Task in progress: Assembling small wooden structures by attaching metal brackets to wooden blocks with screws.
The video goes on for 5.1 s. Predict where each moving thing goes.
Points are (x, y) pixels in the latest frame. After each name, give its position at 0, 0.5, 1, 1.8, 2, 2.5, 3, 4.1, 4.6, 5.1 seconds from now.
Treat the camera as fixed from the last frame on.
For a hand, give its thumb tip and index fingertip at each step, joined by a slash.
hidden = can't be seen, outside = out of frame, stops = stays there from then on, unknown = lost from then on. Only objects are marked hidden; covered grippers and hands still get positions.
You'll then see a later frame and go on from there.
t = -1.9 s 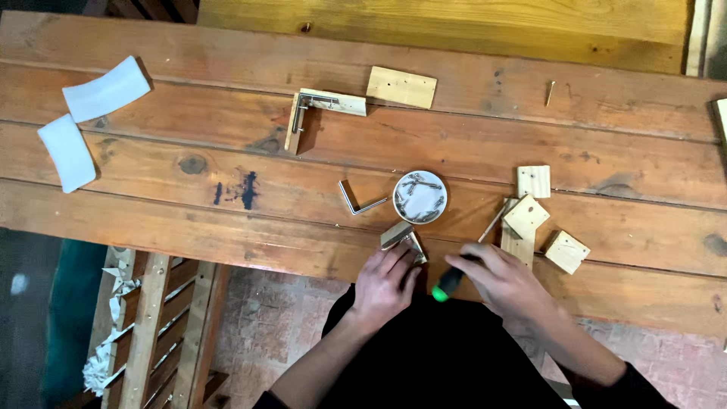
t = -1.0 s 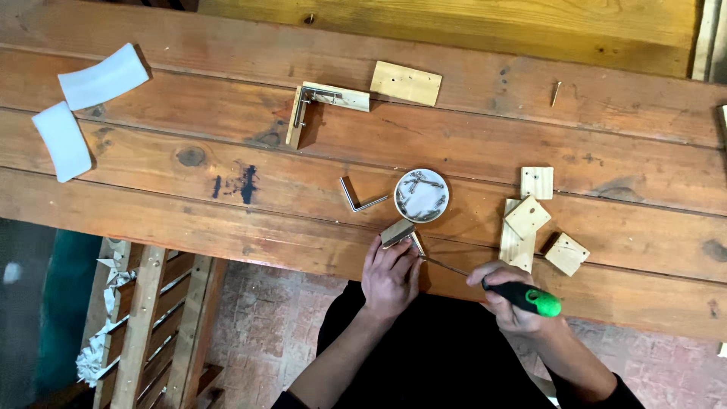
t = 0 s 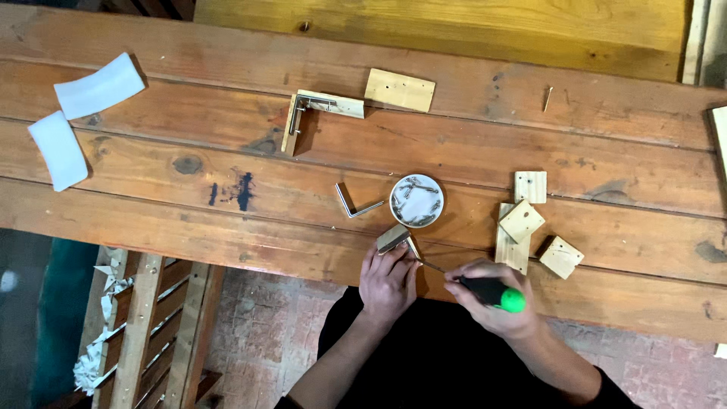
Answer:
screwdriver with black and green handle: (473, 285) (475, 288) (471, 296) (466, 288) (464, 287) (451, 274) (442, 272) (456, 288) (452, 289) (458, 280)
right hand: (449, 291)/(470, 275) (446, 283)/(467, 278) (452, 304)/(450, 290) (446, 299)/(452, 282) (449, 300)/(447, 286) (439, 285)/(433, 269) (445, 302)/(426, 260) (447, 308)/(468, 284) (459, 310)/(449, 291) (464, 297)/(473, 278)

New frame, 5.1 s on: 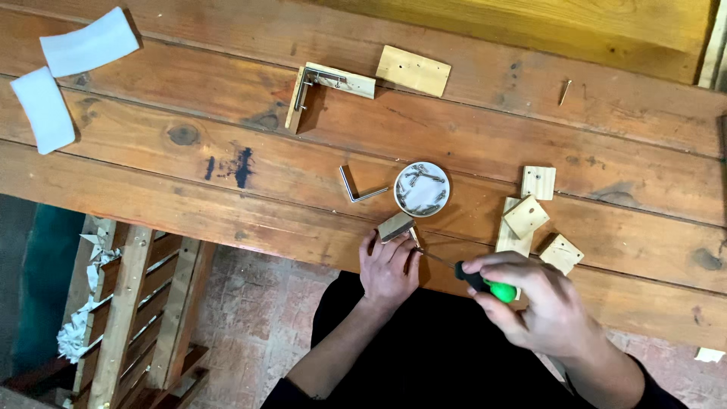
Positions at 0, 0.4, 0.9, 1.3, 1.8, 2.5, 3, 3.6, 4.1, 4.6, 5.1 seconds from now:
screwdriver with black and green handle: (468, 274) (462, 281) (466, 274) (467, 279) (465, 282) (468, 277) (474, 282) (470, 281) (475, 279) (477, 280) (491, 291)
right hand: (473, 292)/(485, 273) (464, 310)/(475, 295) (485, 300)/(474, 290) (459, 311)/(470, 284) (447, 311)/(486, 284) (476, 302)/(475, 293) (462, 306)/(489, 284) (468, 307)/(475, 291) (473, 310)/(482, 277) (474, 305)/(481, 284) (462, 309)/(507, 292)

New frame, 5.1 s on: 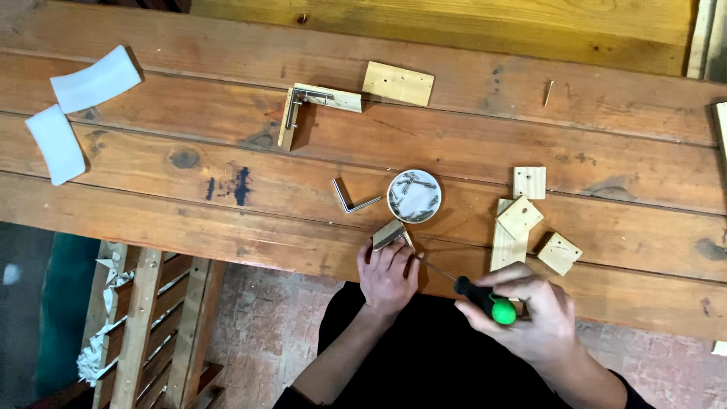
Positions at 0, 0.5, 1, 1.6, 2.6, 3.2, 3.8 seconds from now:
screwdriver with black and green handle: (468, 289) (469, 289) (467, 234) (476, 214) stops
small wooden corner assembly with metal bracket: (393, 237) (393, 237) (400, 243) (403, 246) stops
left hand: (417, 254)/(411, 249) (417, 254)/(411, 249) (407, 268)/(408, 252) (369, 262)/(371, 252) (387, 264)/(397, 229) stops
right hand: (455, 310)/(496, 291) (460, 318)/(501, 286) (443, 299)/(449, 270) (430, 276)/(433, 254) (412, 257)/(428, 259) (413, 261)/(427, 257) (411, 210)/(418, 219)

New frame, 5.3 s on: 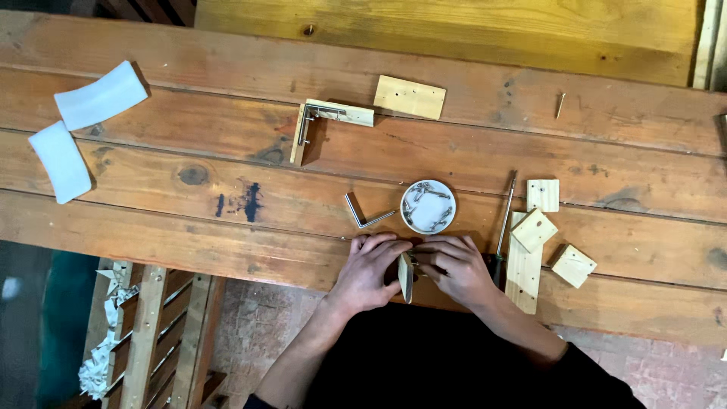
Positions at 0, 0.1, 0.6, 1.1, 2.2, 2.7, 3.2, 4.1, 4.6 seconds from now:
left hand: (398, 282)/(412, 246) (398, 281)/(411, 245) (399, 283)/(411, 248) (398, 282)/(412, 247) (398, 283)/(412, 248) (398, 283)/(413, 247) (399, 284)/(412, 247) (386, 304)/(379, 281) (413, 313)/(427, 283)
right hand: (420, 259)/(422, 261) (419, 260)/(418, 261) (420, 262)/(424, 259) (418, 260)/(421, 257) (418, 260)/(420, 258) (418, 260)/(423, 261) (416, 260)/(427, 262) (420, 282)/(439, 271) (430, 306)/(446, 277)

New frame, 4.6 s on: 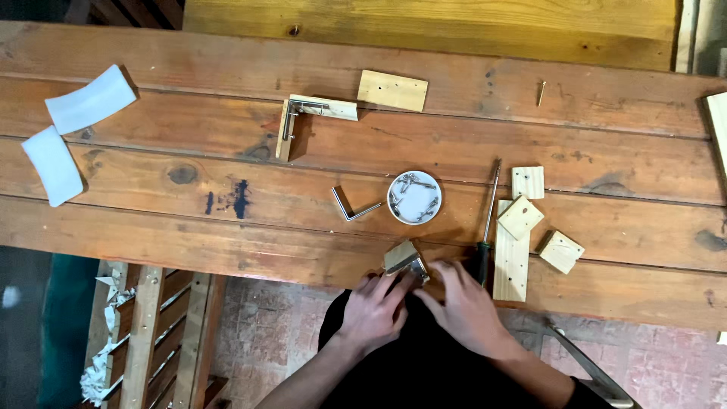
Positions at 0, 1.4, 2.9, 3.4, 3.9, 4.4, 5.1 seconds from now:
screwdriver with black and green handle: (486, 232) (475, 294) (441, 284) (438, 290) (424, 293) (424, 281) (428, 282)
left hand: (402, 302)/(413, 271) (411, 289)/(412, 269) stops
right hand: (418, 295)/(433, 266) (478, 303)/(492, 286) (426, 298)/(442, 265) (447, 308)/(428, 285) (409, 324)/(416, 280) (428, 295)/(418, 274) (418, 293)/(442, 285)

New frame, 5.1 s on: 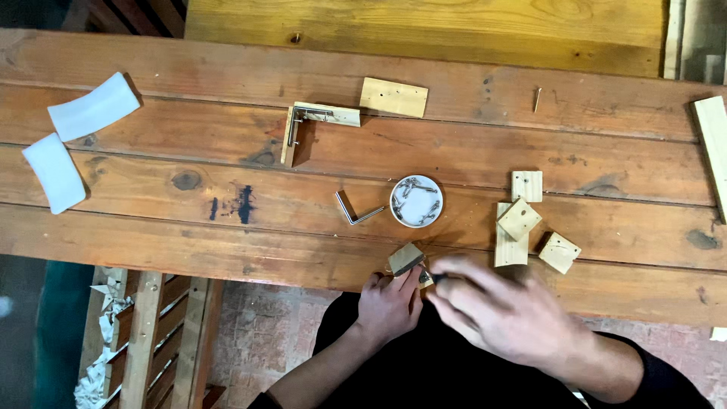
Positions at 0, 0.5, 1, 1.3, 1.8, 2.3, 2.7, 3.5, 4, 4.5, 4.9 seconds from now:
screwdriver with black and green handle: (441, 282) (442, 288) (443, 287) (443, 287) (451, 289) (448, 286) (444, 284) (456, 279) (452, 280) (449, 281) (457, 273)
right hand: (432, 293)/(456, 284) (437, 313)/(431, 280) (445, 322)/(435, 297) (439, 314)/(439, 286) (424, 307)/(482, 295) (465, 308)/(437, 292) (444, 308)/(445, 277) (436, 274)/(494, 290) (434, 297)/(445, 278) (438, 305)/(443, 274) (447, 285)/(465, 263)

